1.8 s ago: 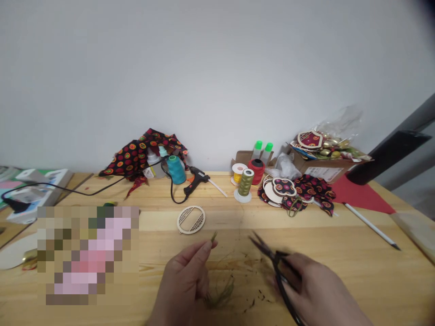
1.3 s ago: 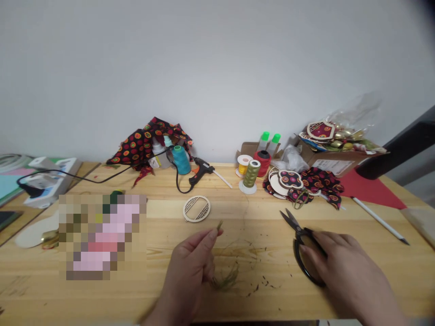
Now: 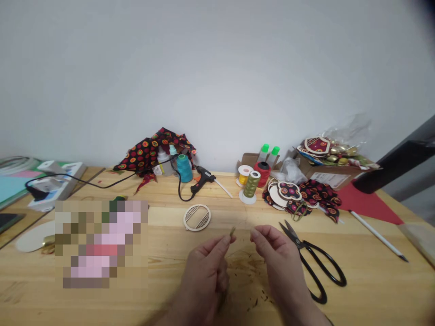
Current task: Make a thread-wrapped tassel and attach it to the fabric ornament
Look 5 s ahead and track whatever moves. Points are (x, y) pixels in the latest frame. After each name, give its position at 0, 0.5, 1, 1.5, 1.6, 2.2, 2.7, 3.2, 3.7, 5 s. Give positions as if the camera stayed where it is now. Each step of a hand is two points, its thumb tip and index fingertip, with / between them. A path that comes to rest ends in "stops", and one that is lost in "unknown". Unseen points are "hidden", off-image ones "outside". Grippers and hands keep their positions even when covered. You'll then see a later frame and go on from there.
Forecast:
olive green thread bundle: (230, 241) (231, 245) (231, 243) (231, 245) (232, 244) (235, 245) (238, 248) (241, 248) (242, 250) (247, 248)
left hand: (229, 234)/(233, 238) (234, 237)/(234, 244) (234, 239)/(233, 250) (236, 240)/(234, 251) (234, 240)/(233, 250) (236, 241)/(235, 255) (241, 246)/(242, 263) (242, 247)/(244, 264) (245, 250)/(246, 267) (245, 248)/(252, 246)
right hand: (251, 232)/(251, 238) (243, 261)/(235, 267) (242, 265)/(237, 273) (241, 266)/(236, 276) (241, 267)/(237, 276) (247, 248)/(244, 249) (246, 243)/(245, 252) (248, 238)/(246, 246) (243, 248)/(242, 253) (252, 230)/(256, 241)

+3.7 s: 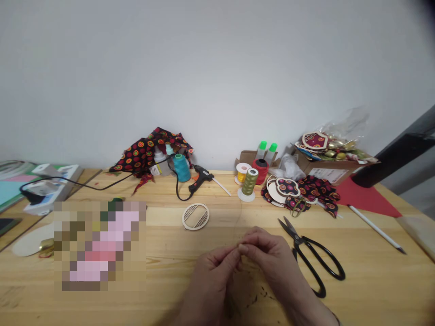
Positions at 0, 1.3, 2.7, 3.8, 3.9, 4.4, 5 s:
olive green thread bundle: (240, 248) (244, 246) (217, 212) (199, 215) (201, 214) (220, 225) (226, 234)
left hand: (243, 248)/(244, 265) (242, 246)/(250, 244) (216, 211)/(218, 210) (203, 213)/(205, 208) (204, 211)/(205, 205) (225, 224)/(228, 222) (220, 227)/(224, 228)
right hand: (240, 246)/(240, 251) (249, 228)/(253, 239) (230, 203)/(225, 209) (275, 191)/(265, 191) (275, 232)/(259, 228) (251, 225)/(239, 216) (235, 237)/(229, 241)

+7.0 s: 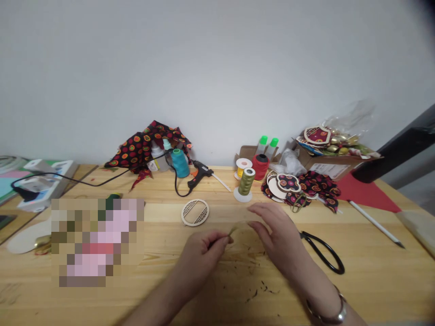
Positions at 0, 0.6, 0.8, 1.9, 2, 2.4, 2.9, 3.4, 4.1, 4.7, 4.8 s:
olive green thread bundle: (230, 235) (212, 208) (209, 210) (219, 226) (217, 226) (219, 225) (224, 228) (227, 230) (230, 240) stops
left hand: (229, 236)/(235, 244) (212, 214)/(218, 218) (209, 216)/(213, 219) (226, 225)/(223, 231) (224, 223)/(222, 230) (225, 225)/(221, 232) (228, 228)/(225, 236) (230, 230)/(234, 242) (234, 241)/(234, 253) (235, 244)/(232, 260) (236, 245)/(231, 262)
right hand: (252, 222)/(247, 220) (225, 262)/(222, 269) (242, 247)/(239, 255) (233, 281)/(224, 286) (230, 287)/(223, 292) (235, 278)/(230, 283) (239, 241)/(236, 241) (241, 250)/(238, 260) (254, 218)/(249, 220) (230, 248)/(221, 254) (231, 248)/(222, 248)

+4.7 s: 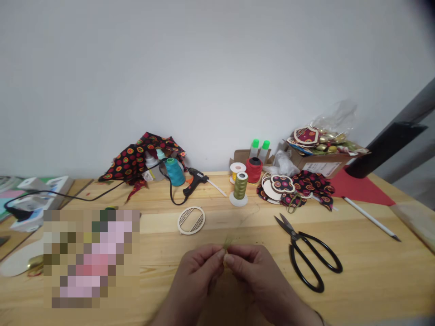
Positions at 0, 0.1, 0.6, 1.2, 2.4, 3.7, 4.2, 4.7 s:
black metal scissors: (304, 246) (304, 246) (304, 246) (304, 246) (304, 246) (301, 247) (288, 263) (250, 288)
olive green thread bundle: (226, 250) (226, 250) (226, 254) (228, 255) (228, 250) (206, 267) (204, 269) (217, 247)
left hand: (229, 251)/(227, 268) (229, 252)/(226, 270) (231, 256)/(228, 279) (231, 258)/(227, 286) (230, 251)/(234, 260) (214, 242)/(218, 247) (211, 240)/(216, 246) (215, 247)/(221, 249)
right hand: (224, 256)/(216, 263) (224, 256)/(216, 256) (227, 253)/(226, 257) (227, 248)/(231, 260) (240, 231)/(235, 254) (301, 250)/(300, 240) (284, 272)/(279, 259) (263, 276)/(240, 315)

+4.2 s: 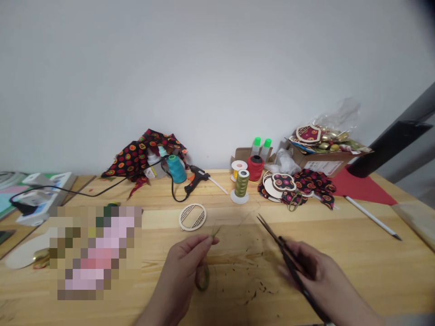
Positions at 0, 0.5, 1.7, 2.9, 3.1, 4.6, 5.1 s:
black metal scissors: (288, 260) (250, 283) (256, 272) (249, 307) (247, 314) (288, 243) (288, 243)
olive green thread bundle: (205, 264) (218, 243) (225, 251) (203, 257) (203, 258) (197, 233) (181, 244)
left hand: (212, 236)/(217, 242) (216, 243)/(221, 245) (223, 254)/(226, 271) (203, 237)/(207, 238) (203, 237)/(207, 237) (196, 230)/(204, 229) (183, 220)/(189, 217)
right hand: (284, 268)/(279, 256) (263, 272)/(240, 308) (263, 271)/(245, 285) unknown

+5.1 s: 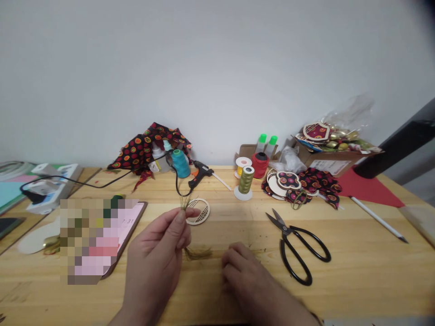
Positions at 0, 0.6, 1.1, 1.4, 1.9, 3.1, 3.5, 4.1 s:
olive green thread bundle: (187, 235) (198, 237) (201, 239) (200, 239) (200, 240) (223, 237) stops
left hand: (190, 213)/(195, 210) (202, 221)/(203, 225) (203, 224)/(205, 227) (202, 224)/(204, 228) (203, 225)/(205, 230) (227, 237)/(233, 242) (226, 236)/(233, 243) (227, 237)/(231, 245)
right hand: (225, 278)/(224, 288) (222, 283)/(222, 291) (228, 276)/(225, 282) (235, 259)/(235, 269) (231, 272)/(231, 283) (236, 256)/(228, 261) (235, 258)/(228, 264) (241, 255)/(234, 255)

